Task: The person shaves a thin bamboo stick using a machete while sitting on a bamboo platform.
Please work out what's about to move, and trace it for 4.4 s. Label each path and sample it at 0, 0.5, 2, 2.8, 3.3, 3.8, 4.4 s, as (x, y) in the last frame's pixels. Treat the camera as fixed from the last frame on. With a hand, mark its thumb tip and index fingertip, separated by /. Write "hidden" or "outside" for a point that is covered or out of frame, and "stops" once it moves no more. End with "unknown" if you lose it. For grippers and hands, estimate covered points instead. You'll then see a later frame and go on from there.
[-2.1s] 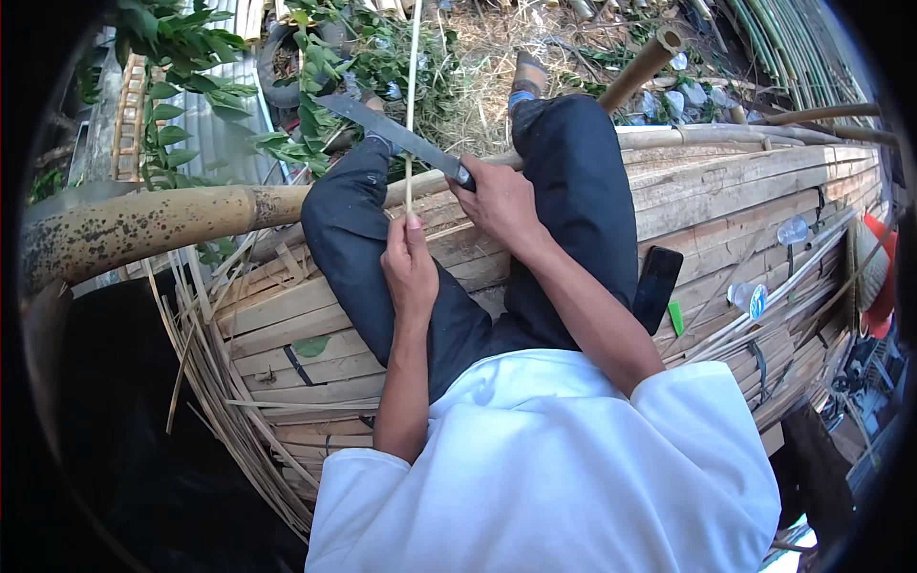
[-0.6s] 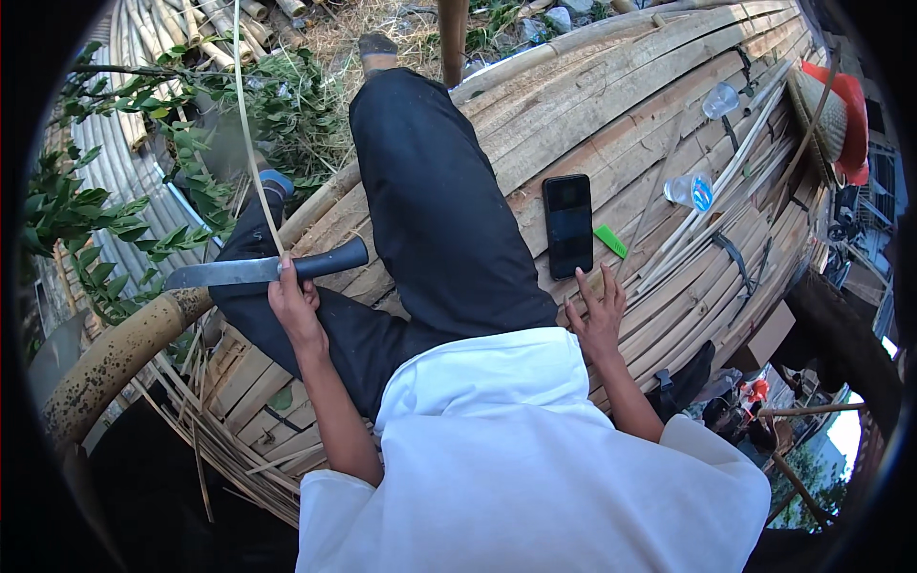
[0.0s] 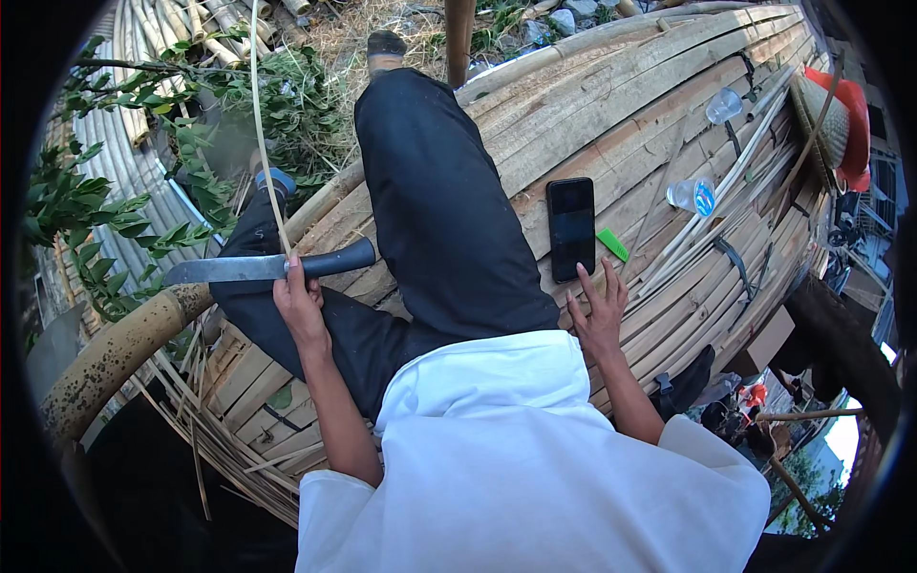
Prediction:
machete with black handle: (272, 266) (274, 267) (273, 265) (246, 270) (264, 278) (260, 173) (278, 223)
thin bamboo stick: (259, 129) (266, 130) (277, 142) (258, 141) (221, 156) (244, 183) (279, 230)
left hand: (289, 250)/(303, 264) (293, 250)/(306, 264) (300, 250)/(313, 263) (293, 255)/(311, 265) (264, 283)/(292, 280) (287, 294)/(297, 298) (312, 350)/(313, 349)
right hand: (571, 294)/(579, 263) (569, 272)/(581, 241) (556, 247)/(599, 220) (331, 286)/(296, 241) (325, 239)/(320, 216) (323, 174)/(335, 164) (334, 214)/(342, 204)

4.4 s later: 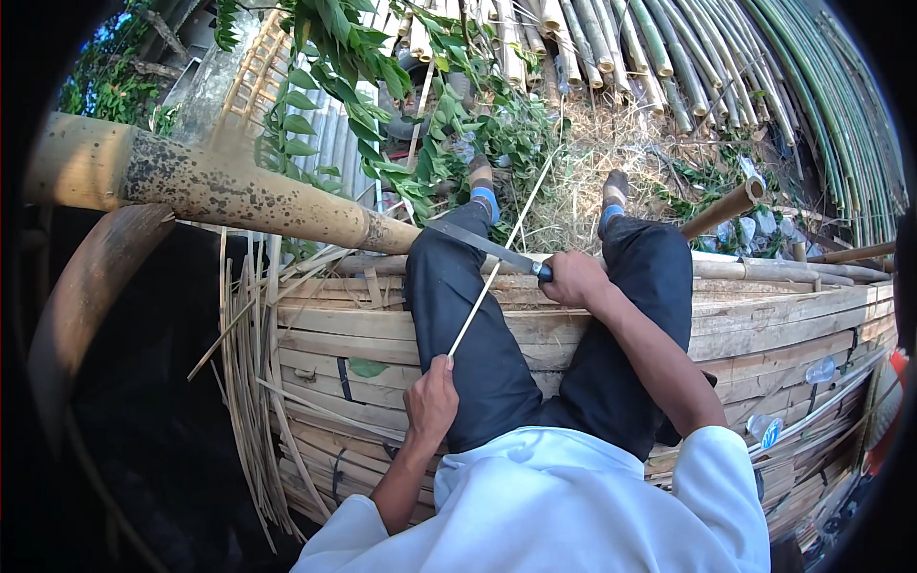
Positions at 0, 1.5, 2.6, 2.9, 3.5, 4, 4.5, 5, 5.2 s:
machete with black handle: (496, 249) (470, 276) (480, 254) (482, 240) (494, 232) (511, 217) (590, 181) (441, 292) (448, 266)
thin bamboo stick: (500, 258) (486, 260) (487, 258) (486, 255) (485, 260) (490, 258) (490, 241) (477, 170) (488, 168)
left hand: (450, 362)/(448, 361) (445, 373)/(443, 368) (447, 368)/(445, 363) (446, 365)/(445, 362) (447, 367)/(445, 364) (449, 365)/(447, 362) (447, 361)/(444, 359) (459, 285)/(469, 301) (460, 286)/(467, 304)
right hand: (546, 282)/(552, 279) (537, 292)/(544, 290) (537, 280)/(545, 280) (536, 277)/(544, 279) (539, 272)/(548, 274) (544, 264)/(556, 265) (568, 206)/(573, 218) (504, 297)/(495, 275) (509, 282)/(511, 270)

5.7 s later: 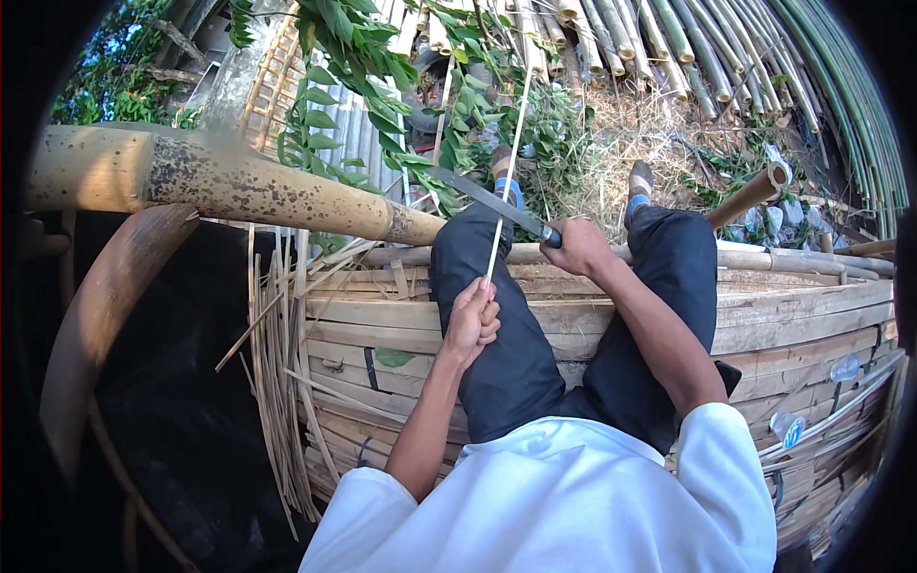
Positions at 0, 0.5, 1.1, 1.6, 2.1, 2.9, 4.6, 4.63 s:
machete with black handle: (499, 205) (479, 257) (632, 160) (501, 194) (505, 175) (657, 130) (485, 228) (487, 219)
thin bamboo stick: (509, 179) (533, 180) (518, 177) (561, 201) (536, 218) (647, 100) (512, 200) (510, 200)
left hand: (485, 276)/(492, 296) (489, 280)/(494, 301) (493, 274)/(500, 291) (514, 282)/(527, 283) (483, 236)/(484, 214) (580, 148)/(578, 138) (482, 261)/(490, 280) (483, 260)/(490, 280)
right hand: (545, 249)/(549, 244) (543, 260)/(551, 256) (601, 181)/(597, 193) (540, 238)/(538, 206) (536, 221)/(539, 212) (633, 151)/(599, 136) (547, 242)/(557, 238) (550, 237)/(559, 235)

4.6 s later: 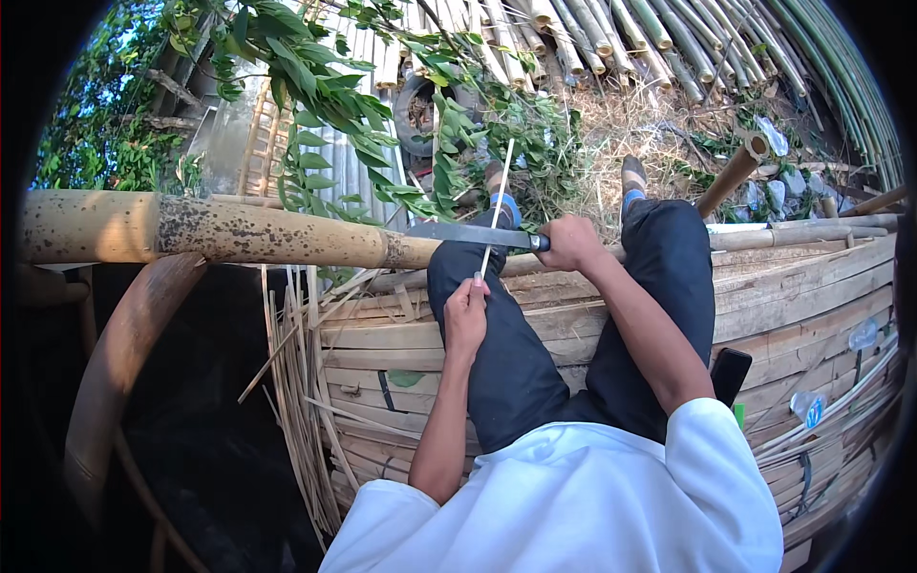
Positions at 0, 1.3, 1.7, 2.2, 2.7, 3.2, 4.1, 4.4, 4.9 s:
machete with black handle: (479, 235) (502, 184) (489, 233) (477, 259) (485, 253) (595, 174) (517, 193) (492, 226) (488, 236)
thin bamboo stick: (496, 213) (517, 206) (509, 208) (507, 210) (504, 209) (518, 210) (500, 212) (493, 210) (500, 214)
left hand: (476, 275)/(486, 293) (499, 272)/(499, 279) (491, 272)/(493, 275) (491, 266)/(494, 270) (487, 272)/(492, 277) (493, 276)/(499, 282) (484, 273)/(494, 283) stops
right hand: (541, 245)/(551, 241) (545, 223)/(551, 220) (550, 254)/(555, 250) (548, 264)/(549, 259) (550, 257)/(561, 252) (582, 198)/(590, 214) (558, 235)/(567, 236) (548, 251)/(558, 250) (548, 257)/(558, 255)

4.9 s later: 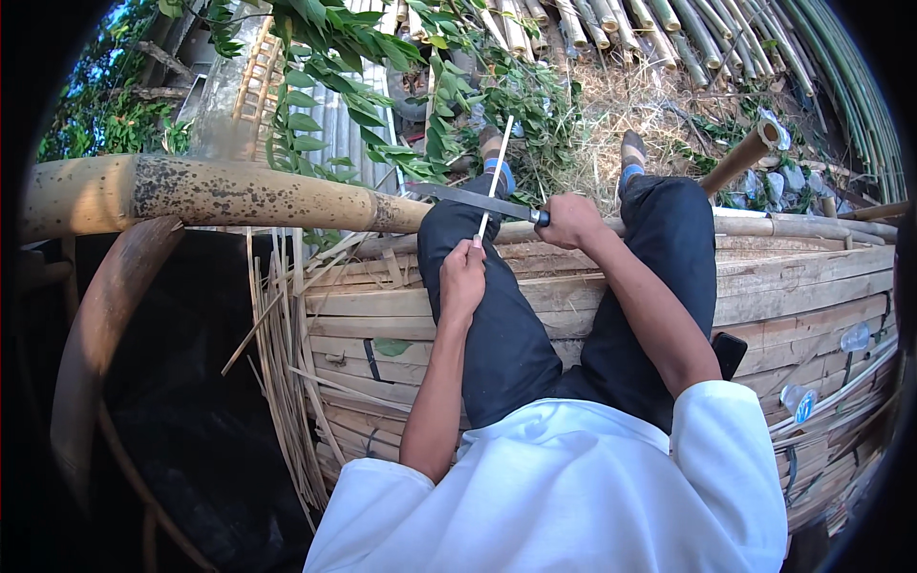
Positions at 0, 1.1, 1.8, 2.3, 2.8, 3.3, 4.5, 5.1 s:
machete with black handle: (481, 202) (500, 174) (475, 187) (483, 188) (460, 234) (465, 227) stops
right hand: (543, 226)/(553, 224) (560, 201)/(572, 203) (529, 216)/(531, 206) (533, 225)/(539, 223) (528, 245)/(532, 238) (534, 237)/(538, 234) (523, 243)/(528, 238) (529, 236)/(537, 231)

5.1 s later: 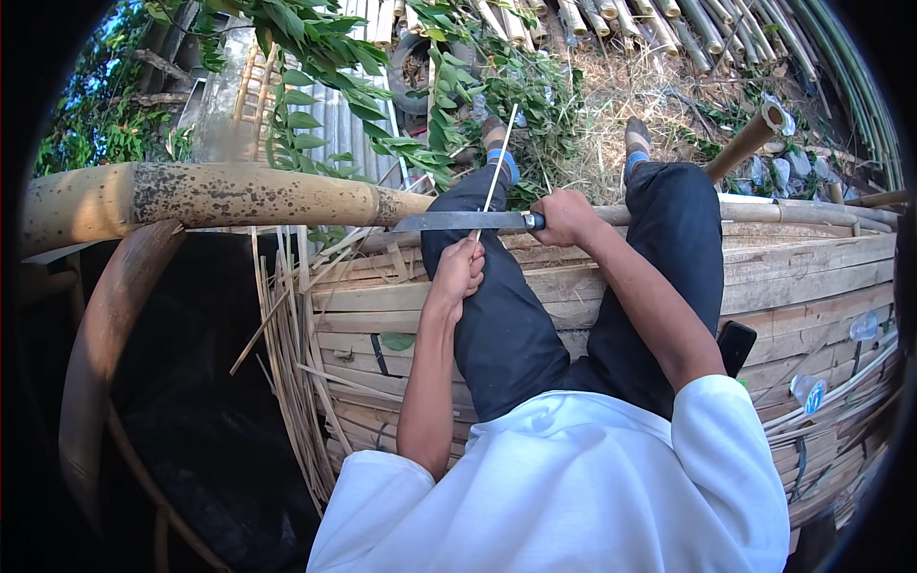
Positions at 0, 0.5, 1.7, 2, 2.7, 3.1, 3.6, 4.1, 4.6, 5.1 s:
machete with black handle: (470, 221) (472, 218) (476, 194) (486, 174) (519, 137) (518, 141) (583, 119) (522, 126) (562, 105) (564, 107)
thin bamboo stick: (497, 172) (495, 173) (501, 177) (497, 178) (495, 186) (502, 183) (503, 164) (528, 174) (545, 170) (521, 151)
left hand: (472, 230)/(476, 252) (470, 230)/(474, 252) (473, 234)/(477, 257) (471, 239)/(472, 264) (470, 244)/(473, 268) (472, 243)/(474, 268) (479, 231)/(488, 253) (493, 237)/(507, 255) (496, 240)/(502, 262) (492, 235)/(497, 254)
right hand: (534, 226)/(542, 220) (539, 222)/(545, 218) (539, 206)/(547, 205) (540, 200)/(549, 200) (555, 179)/(567, 183) (550, 185)/(562, 188) (567, 151)/(571, 164) (511, 176)/(521, 191) (539, 142)/(552, 164) (539, 144)/(556, 166)

